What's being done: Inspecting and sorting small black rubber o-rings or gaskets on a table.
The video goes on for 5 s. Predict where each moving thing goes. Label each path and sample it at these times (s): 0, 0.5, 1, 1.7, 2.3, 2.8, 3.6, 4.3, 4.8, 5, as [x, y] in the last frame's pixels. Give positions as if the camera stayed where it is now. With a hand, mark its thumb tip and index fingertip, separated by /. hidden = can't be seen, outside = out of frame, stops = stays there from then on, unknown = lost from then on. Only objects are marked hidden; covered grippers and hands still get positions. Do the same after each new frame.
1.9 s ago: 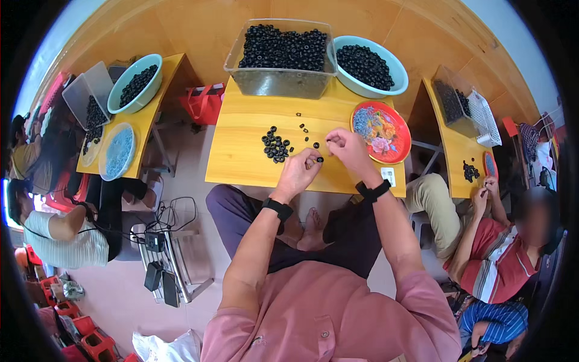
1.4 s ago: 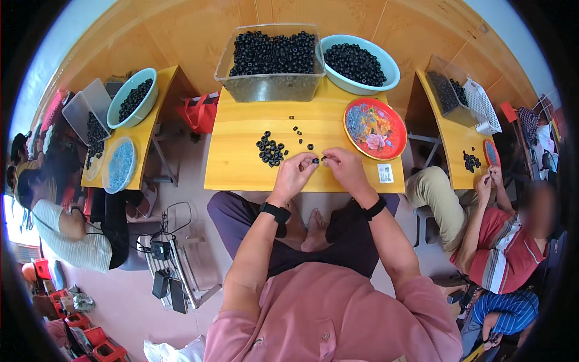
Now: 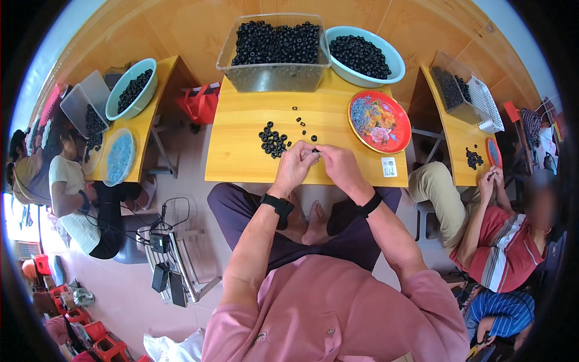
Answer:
small black rubber ring: [314, 138] [314, 138] [314, 138] [314, 138] [314, 138] [314, 143] [314, 152] stops
left hand: [316, 152]/[312, 149] [325, 161]/[319, 151] [329, 162]/[318, 156] [329, 168]/[317, 161] [324, 165]/[317, 167] [314, 155]/[312, 146] [313, 156]/[308, 152] stops
right hand: [322, 153]/[318, 150] [325, 156]/[326, 153] [326, 157]/[325, 156] [324, 160]/[323, 159] [324, 134]/[323, 127] [314, 151]/[319, 148] [368, 117]/[366, 114] [395, 118]/[390, 114] [389, 119]/[389, 120] [385, 119]/[383, 117]

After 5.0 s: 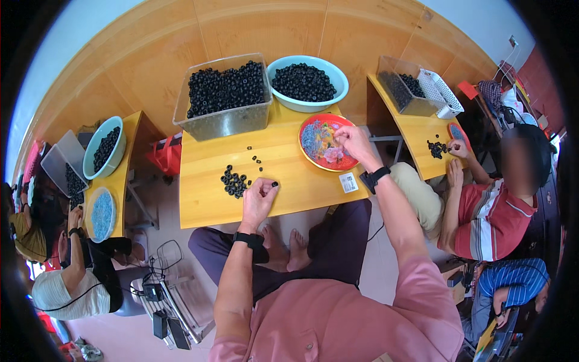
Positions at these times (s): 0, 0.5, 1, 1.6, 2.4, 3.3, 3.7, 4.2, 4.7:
small black rubber ring: [261, 169] [261, 169] [261, 169] [261, 169] [262, 168] [286, 182] [283, 185] hidden hidden
small blue pin: [334, 134] [286, 179] [287, 179] [282, 182] hidden hidden hidden hidden hidden
right hand: [339, 137]/[337, 136] [288, 177]/[290, 174] [288, 176]/[291, 174] [285, 182]/[286, 179] [269, 168]/[269, 165] [291, 182]/[288, 179] [288, 183]/[287, 180] stops

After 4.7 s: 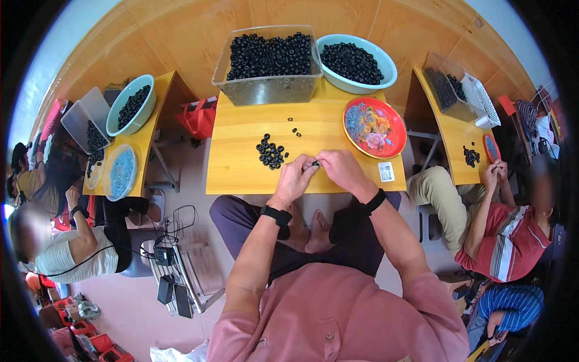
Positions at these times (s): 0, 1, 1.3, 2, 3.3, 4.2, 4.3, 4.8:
left hand: [316, 167]/[312, 161] [322, 172]/[315, 161] [322, 175]/[314, 166] [317, 173]/[311, 168] [322, 170]/[317, 172] stops
right hand: [321, 160]/[320, 160] [322, 167]/[321, 163] [321, 170]/[319, 168] [313, 172]/[314, 167] [306, 136]/[295, 132] [386, 128]/[386, 126] [379, 127]/[382, 122] [366, 134]/[367, 132]

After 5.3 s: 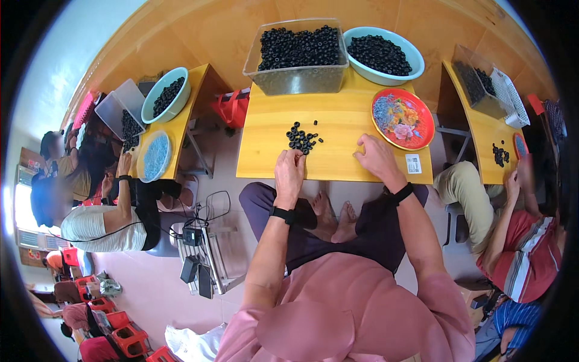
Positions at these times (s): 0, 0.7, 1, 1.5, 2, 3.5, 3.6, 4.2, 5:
small black rubber ring: hidden [304, 150] [317, 153] [342, 154] [344, 156] [351, 151] stops
left hand: [303, 157]/[299, 154] [308, 155]/[302, 150] [319, 159]/[314, 154] [343, 158]/[341, 151] [344, 158]/[343, 151] [353, 156]/[349, 149] stops
right hand: [360, 151]/[363, 144] [357, 153]/[362, 148] [359, 151]/[362, 146] [354, 157]/[352, 154] [359, 153]/[359, 150] stops

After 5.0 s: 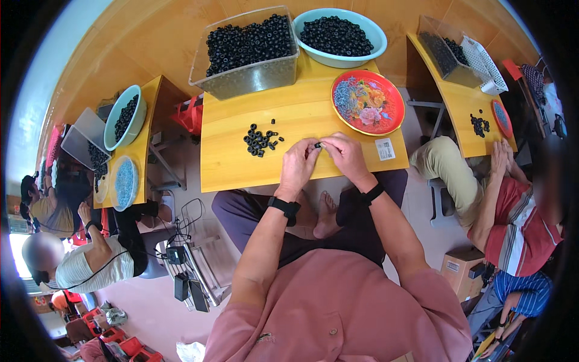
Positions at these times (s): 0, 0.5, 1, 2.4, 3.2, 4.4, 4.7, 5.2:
small black rubber ring: [318, 145] [317, 144] [290, 157] [301, 142] [308, 143] [304, 142] [310, 147] [310, 148]
small black rubber ring: [281, 138] [281, 138] [281, 138] [308, 140] [309, 141] [302, 141] hidden hidden
left hand: [319, 150]/[315, 143] [318, 147]/[313, 142] [292, 160]/[288, 154] [302, 146]/[298, 140] [308, 147]/[303, 142] [307, 144]/[301, 139] [310, 147]/[303, 137] [310, 153]/[305, 146]
right hand: [325, 144]/[324, 140] [325, 142]/[327, 142] [294, 134]/[293, 130] [309, 140]/[306, 136] [316, 141]/[312, 136] [310, 139]/[308, 133] [313, 141]/[315, 139] [311, 146]/[313, 144]

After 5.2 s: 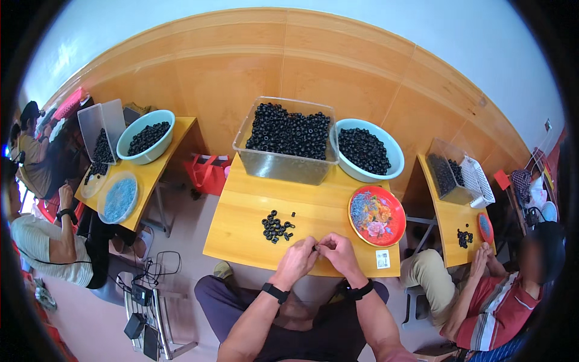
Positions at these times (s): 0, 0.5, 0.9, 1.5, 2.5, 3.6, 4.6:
small black rubber ring: hidden hidden hidden [304, 216] [317, 244] stops
left hand: [315, 250]/[313, 243] [321, 253]/[317, 243] [327, 253]/[316, 257] [316, 248]/[311, 249] [317, 249]/[315, 242] stops
right hand: [317, 245]/[319, 243] [334, 240]/[330, 237] [308, 204]/[303, 201] [310, 219]/[310, 217] [372, 225]/[373, 225] [323, 242]/[325, 240] [322, 243]/[323, 238]

